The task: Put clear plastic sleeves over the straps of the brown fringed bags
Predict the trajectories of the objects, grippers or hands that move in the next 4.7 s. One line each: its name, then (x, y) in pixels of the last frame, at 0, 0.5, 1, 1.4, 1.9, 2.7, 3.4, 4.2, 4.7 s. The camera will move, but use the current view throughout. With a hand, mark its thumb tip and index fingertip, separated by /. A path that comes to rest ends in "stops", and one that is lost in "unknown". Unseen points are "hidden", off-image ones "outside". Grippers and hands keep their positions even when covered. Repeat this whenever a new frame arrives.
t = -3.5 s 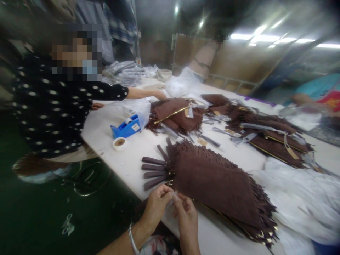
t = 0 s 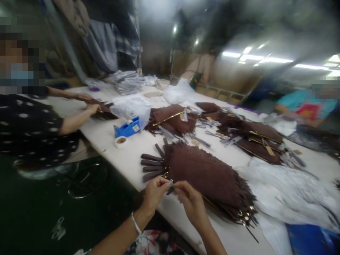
brown bag strap in clear plastic sleeve: (171, 188) (167, 186) (169, 184) (167, 185) (167, 179) (170, 186) (170, 186) (167, 190) (164, 190)
right hand: (178, 191)/(174, 190) (172, 184)/(167, 183) (174, 183)/(170, 185) (173, 183)/(169, 186) (174, 181)/(167, 178) (174, 184)/(175, 183) (173, 183)/(169, 186) stops

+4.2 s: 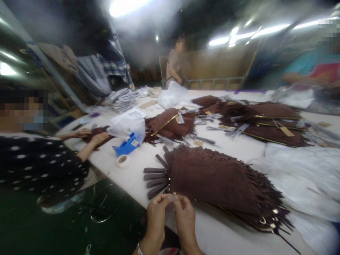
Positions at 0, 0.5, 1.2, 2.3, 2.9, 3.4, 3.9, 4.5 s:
brown bag strap in clear plastic sleeve: (171, 206) (168, 207) (171, 212) (173, 218) (174, 217) (175, 217) (173, 219) (173, 216)
left hand: (171, 196)/(172, 197) (174, 197)/(170, 197) (176, 196)/(173, 201) (187, 204)/(184, 208) (180, 199)/(180, 201) (177, 199)/(181, 202) (177, 200)/(181, 201) (178, 200)/(178, 204)
right hand: (175, 196)/(173, 198) (176, 196)/(173, 198) (176, 196)/(175, 200) (181, 210)/(180, 213) (174, 208)/(173, 211) (175, 209)/(170, 210) (173, 208)/(171, 212) (179, 199)/(177, 205)

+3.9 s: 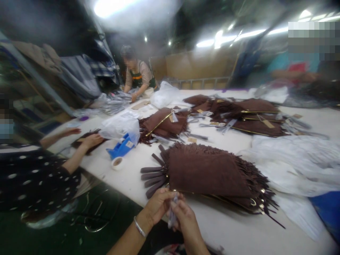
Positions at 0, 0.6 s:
right hand: (173, 202)/(171, 207) (178, 194)/(176, 199)

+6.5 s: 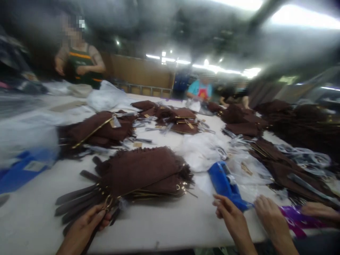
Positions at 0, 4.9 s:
brown bag strap in clear plastic sleeve: (113, 209) (131, 204)
left hand: (108, 209)/(110, 208) (194, 208)/(197, 215)
right hand: (216, 201)/(214, 197) (252, 196)/(246, 190)

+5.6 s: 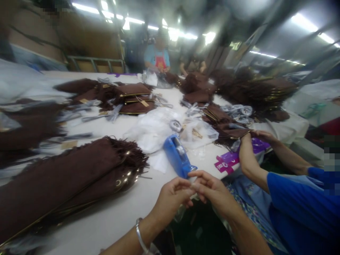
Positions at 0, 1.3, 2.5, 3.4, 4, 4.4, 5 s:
piece of clear tape: (192, 181) (196, 185) (188, 188) (184, 203) (186, 204) (187, 203) hidden
left hand: (194, 189)/(192, 186) (196, 192)/(196, 196) (182, 199)/(189, 194) (180, 191)/(183, 199) (186, 194)/(189, 202) (187, 190)/(188, 198) (194, 184)/(196, 189)
right hand: (194, 183)/(190, 176) (200, 185)/(195, 180) (202, 195)/(194, 181) (193, 202)/(186, 193) (187, 207)/(186, 205) (193, 211)/(187, 205) (196, 195)/(194, 198)

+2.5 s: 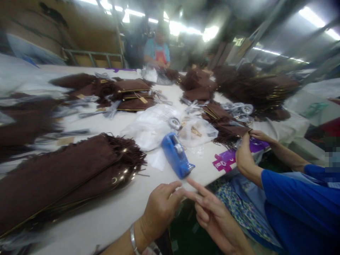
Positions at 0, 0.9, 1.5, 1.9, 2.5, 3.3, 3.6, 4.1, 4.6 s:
piece of clear tape: (184, 187) (180, 202) (182, 202) (183, 202) hidden hidden hidden hidden hidden
left hand: (178, 197)/(185, 193) (177, 190)/(179, 198) (183, 192)/(185, 201) (183, 189)/(185, 197) (191, 183)/(192, 188) (190, 164)/(192, 166) (189, 163)/(193, 164) (189, 163)/(191, 161) (189, 163)/(190, 160)
right hand: (199, 195)/(191, 180) (189, 201)/(183, 192) (184, 206)/(182, 204) (189, 209)/(183, 203) (193, 194)/(191, 197) (199, 174)/(195, 168) (201, 174)/(195, 169) (200, 174)/(194, 170) (199, 175)/(192, 171)

